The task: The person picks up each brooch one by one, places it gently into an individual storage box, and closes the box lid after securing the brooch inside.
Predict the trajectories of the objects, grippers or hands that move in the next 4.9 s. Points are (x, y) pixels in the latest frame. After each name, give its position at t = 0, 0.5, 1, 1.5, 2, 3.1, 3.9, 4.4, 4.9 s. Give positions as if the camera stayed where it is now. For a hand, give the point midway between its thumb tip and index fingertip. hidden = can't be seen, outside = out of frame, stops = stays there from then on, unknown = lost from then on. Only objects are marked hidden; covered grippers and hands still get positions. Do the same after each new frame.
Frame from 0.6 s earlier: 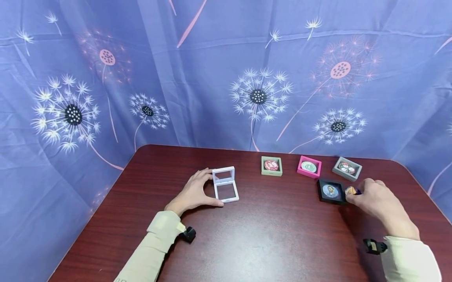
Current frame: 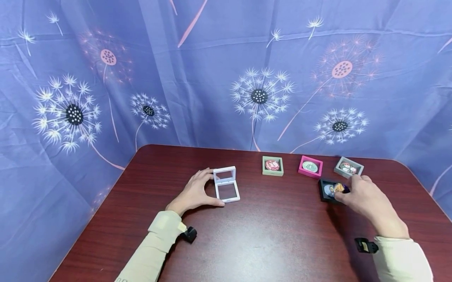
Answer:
round purple and yellow brooch: (340, 189) (324, 190) (313, 192) (297, 195) (281, 194) (251, 190) (233, 187) (228, 187) (226, 187)
right hand: (345, 193) (329, 193) (318, 195) (302, 197) (286, 195) (255, 192) (237, 188) (234, 185) (231, 186)

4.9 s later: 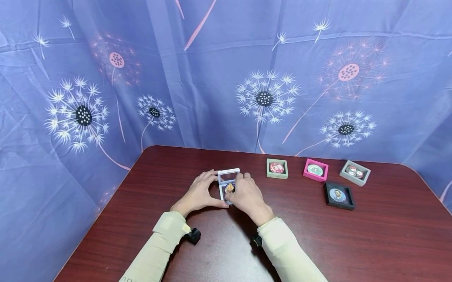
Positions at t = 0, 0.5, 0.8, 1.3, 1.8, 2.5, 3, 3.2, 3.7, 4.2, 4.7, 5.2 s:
right hand: (235, 188) (235, 189) (235, 188) (234, 189) (232, 191) (240, 173) (239, 173) (239, 175) (240, 180) (241, 184) stops

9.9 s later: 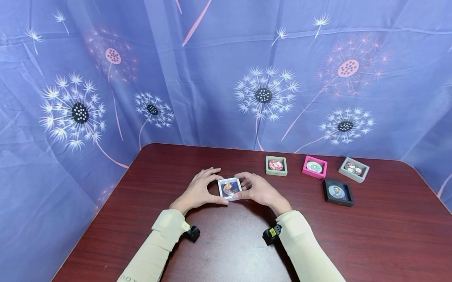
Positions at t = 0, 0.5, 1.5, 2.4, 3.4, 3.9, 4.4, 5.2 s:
round purple and yellow brooch: (230, 189) (230, 189) (232, 190) (256, 191) (277, 191) (286, 190) (292, 189) (295, 186)
white hinged display box: (230, 189) (230, 189) (232, 191) (256, 191) (278, 192) (287, 191) (292, 190) (295, 187)
left hand: (228, 191) (228, 191) (232, 192) (254, 191) (274, 191) (283, 190) (288, 189) (291, 186)
right hand: (236, 186) (237, 186) (239, 187) (264, 189) (285, 189) (294, 189) (300, 188) (304, 185)

